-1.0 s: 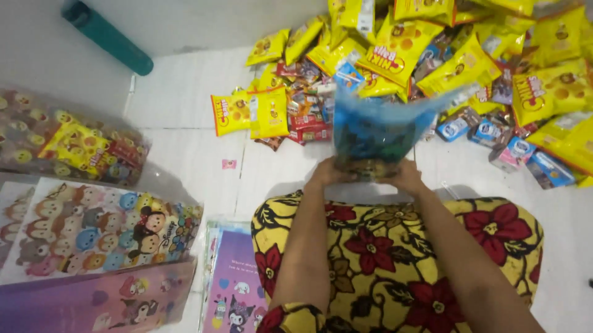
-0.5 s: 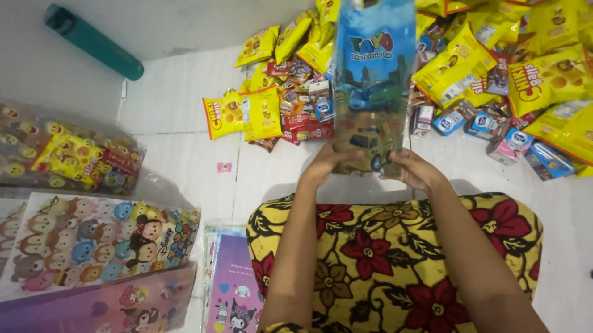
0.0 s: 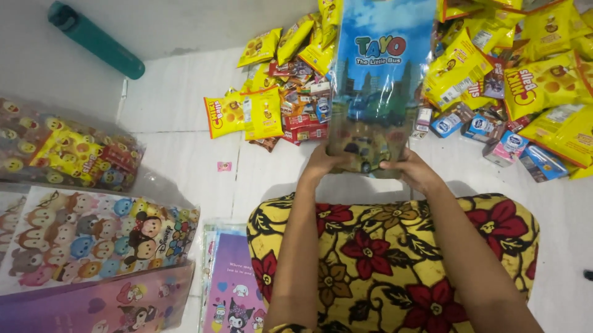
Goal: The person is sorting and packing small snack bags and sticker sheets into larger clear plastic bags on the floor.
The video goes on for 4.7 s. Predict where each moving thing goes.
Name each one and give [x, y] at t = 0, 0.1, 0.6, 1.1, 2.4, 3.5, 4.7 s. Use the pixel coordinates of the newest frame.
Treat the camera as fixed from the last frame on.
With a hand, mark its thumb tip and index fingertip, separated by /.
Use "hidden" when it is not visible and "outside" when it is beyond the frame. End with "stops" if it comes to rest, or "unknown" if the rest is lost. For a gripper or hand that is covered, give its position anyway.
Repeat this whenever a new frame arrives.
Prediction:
blue Tayo plastic gift bag: [378, 83] [376, 90] [378, 117] [377, 115] [380, 124] [357, 128] [361, 151]
yellow Chiki Balls snack bag: [263, 114] [263, 114] [263, 114] [263, 114] [282, 149] [290, 147] [248, 64]
left hand: [355, 155]/[340, 142] [354, 167]/[337, 145] [343, 165]/[333, 150] [313, 124]/[314, 123] [282, 167]/[271, 167] [284, 168]/[285, 162] [191, 99]/[196, 92]
right hand: [379, 165]/[379, 148] [374, 170]/[376, 152] [380, 170]/[381, 162] [402, 141]/[407, 150] [422, 149]/[416, 113] [428, 110]/[441, 109] [402, 158]/[399, 112]

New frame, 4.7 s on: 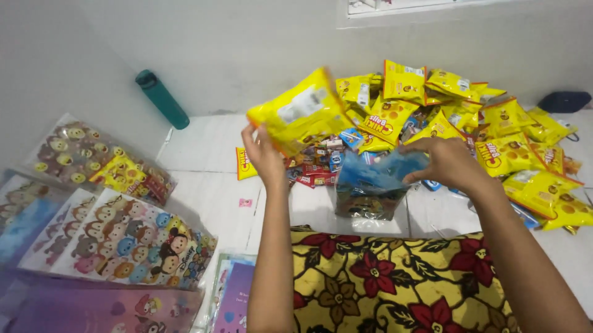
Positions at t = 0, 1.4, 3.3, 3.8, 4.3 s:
blue Tayo plastic gift bag: [373, 180] [390, 174] [115, 168] [120, 170] [117, 175]
left hand: [261, 128]/[261, 126] [390, 162]/[382, 126] [53, 162]/[40, 155] [189, 181]/[190, 180] [184, 192]/[177, 184]
right hand: [404, 185]/[400, 153] [434, 151]/[442, 140] unknown

